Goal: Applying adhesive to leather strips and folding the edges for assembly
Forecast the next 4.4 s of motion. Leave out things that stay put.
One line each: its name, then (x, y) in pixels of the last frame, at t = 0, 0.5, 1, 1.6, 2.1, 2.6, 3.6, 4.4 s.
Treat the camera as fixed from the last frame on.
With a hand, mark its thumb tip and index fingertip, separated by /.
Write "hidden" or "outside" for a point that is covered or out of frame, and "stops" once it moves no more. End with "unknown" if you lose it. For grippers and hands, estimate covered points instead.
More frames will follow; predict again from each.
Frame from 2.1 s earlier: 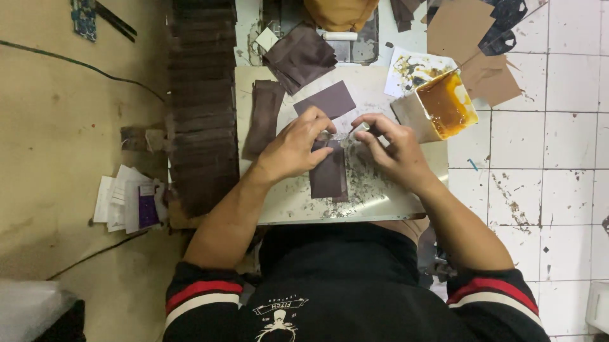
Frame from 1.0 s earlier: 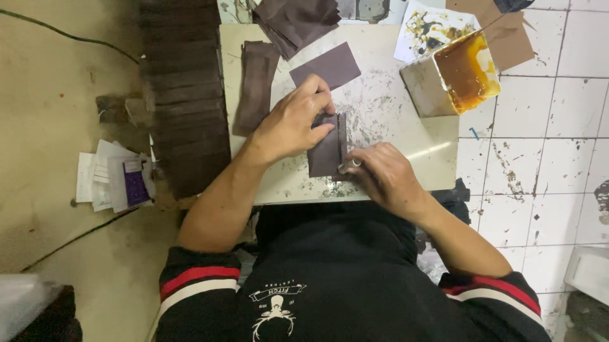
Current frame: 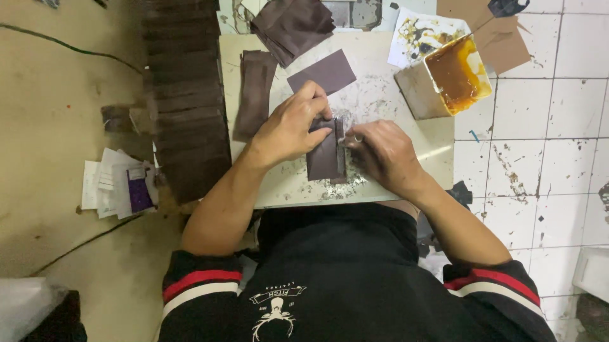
small white glue applicator: (351, 141) (363, 153) (349, 125) (345, 162) (354, 159) (376, 127) (377, 122) (381, 121)
brown leather panel with attached strip: (325, 152) (326, 149) (327, 153) (324, 152) (327, 153) (327, 154) (327, 154) (326, 170)
left hand: (327, 135)/(325, 121) (326, 135)/(324, 121) (325, 133)/(325, 121) (327, 132)/(326, 120) (327, 132)/(325, 119) (326, 133)/(325, 119) (328, 136)/(330, 116) (314, 151)/(318, 137)
right hand: (350, 142)/(349, 133) (361, 156)/(360, 147) (348, 128)/(347, 118) (342, 165)/(344, 153) (353, 161)/(352, 153) (381, 134)/(382, 122) (386, 134)/(377, 127) (385, 135)/(379, 128)

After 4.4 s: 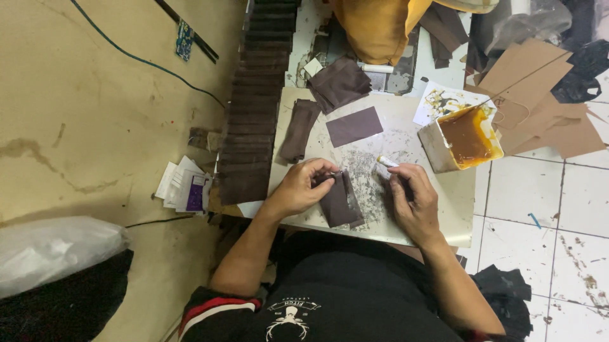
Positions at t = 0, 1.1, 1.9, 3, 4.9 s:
small white glue applicator: (391, 164) (386, 169) (382, 173) (381, 168) (384, 163)

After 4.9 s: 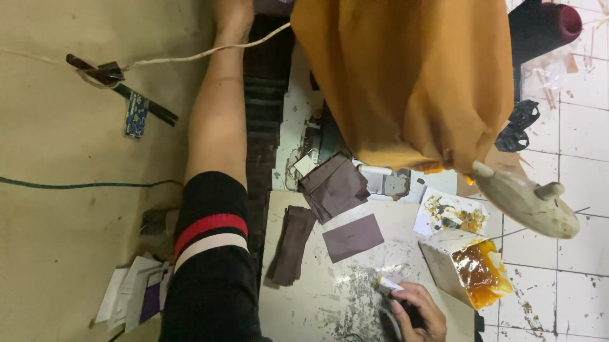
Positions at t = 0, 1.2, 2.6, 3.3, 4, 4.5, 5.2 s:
small white glue applicator: (392, 286) (405, 330) (475, 263) (462, 341) (392, 273) (395, 279) (377, 281)
narrow brown leather strip: hidden (294, 243) (368, 314) (362, 307) stops
narrow brown leather strip: hidden hidden hidden hidden hidden (298, 250) (293, 235)
right hand: (393, 300)/(392, 295) (403, 337)/(402, 334) (478, 262)/(479, 246) outside/(459, 322) (393, 273)/(391, 259) (393, 280)/(392, 264) (377, 279)/(376, 265)

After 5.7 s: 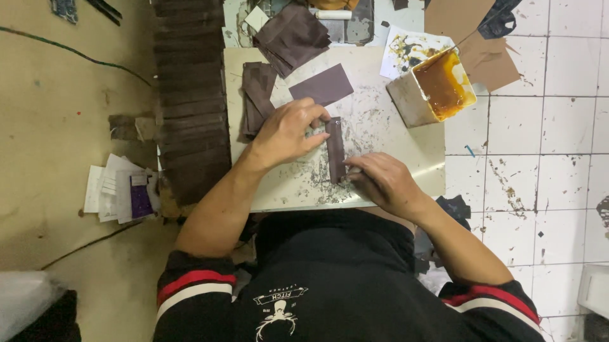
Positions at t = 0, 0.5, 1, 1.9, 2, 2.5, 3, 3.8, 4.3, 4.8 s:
small white glue applicator: (350, 170) (346, 119) (340, 116) (343, 153) (343, 160) (347, 177) (395, 142) (393, 130) (389, 126) (384, 126)
narrow brown leather strip: (336, 150) (333, 138) (333, 136) (335, 152) (335, 151) (334, 150) (335, 169) (317, 151) (328, 168) (329, 162)
left hand: (325, 139)/(326, 123) (321, 139)/(324, 123) (323, 147)/(325, 121) (324, 133)/(324, 121) (325, 132)/(324, 120) (325, 132)/(324, 125) (336, 165)/(347, 160) (349, 132)/(353, 134) (365, 160)/(369, 161) (341, 116)/(358, 112)
right hand: (349, 174)/(345, 161) (345, 118)/(341, 103) (339, 114)/(336, 100) (343, 152)/(340, 139) (344, 160)/(339, 147) (349, 179)/(344, 168) (404, 149)/(405, 142) (404, 146)/(398, 136) (393, 145)/(392, 132) (389, 148)/(387, 134)

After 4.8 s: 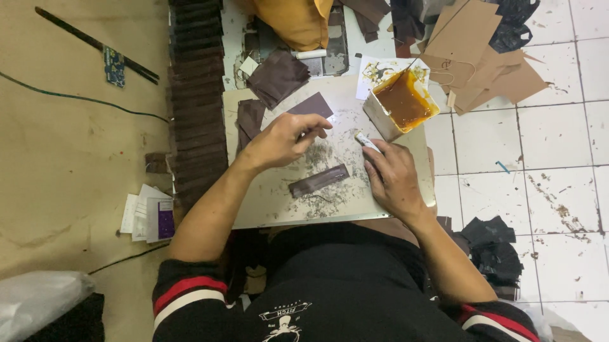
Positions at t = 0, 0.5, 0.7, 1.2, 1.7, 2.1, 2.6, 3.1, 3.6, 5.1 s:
rectangular brown leather panel: (308, 110) (305, 115) (309, 142) (315, 199) (315, 186) stops
left hand: (316, 136)/(330, 131) (303, 130)/(307, 124) (306, 146)/(313, 140) (297, 196)/(310, 196) (301, 196)/(294, 202) (301, 193)/(293, 202) stops
right hand: (366, 162)/(363, 149) (365, 162)/(364, 148) (363, 165)/(365, 150) (342, 198)/(356, 158) (343, 184)/(355, 151) (340, 175)/(349, 142) (339, 174)/(345, 140) (339, 176)/(345, 141) (338, 172)/(344, 141) (344, 171)/(351, 140)

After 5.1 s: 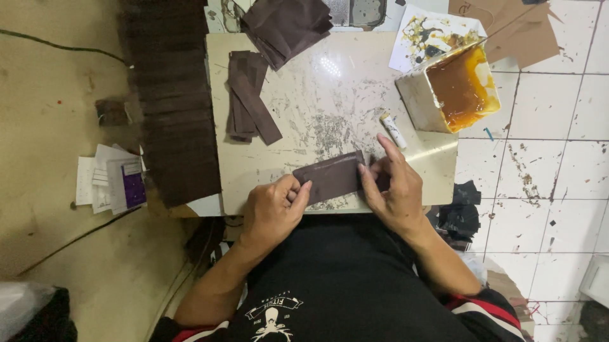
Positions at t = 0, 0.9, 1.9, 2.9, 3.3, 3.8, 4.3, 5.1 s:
right hand: (363, 167)/(381, 134) (353, 164)/(372, 135) (353, 164)/(366, 135) (355, 162)/(367, 135) (355, 162)/(366, 135) (356, 164)/(366, 136) (354, 165)/(360, 140) (354, 167)/(355, 152)

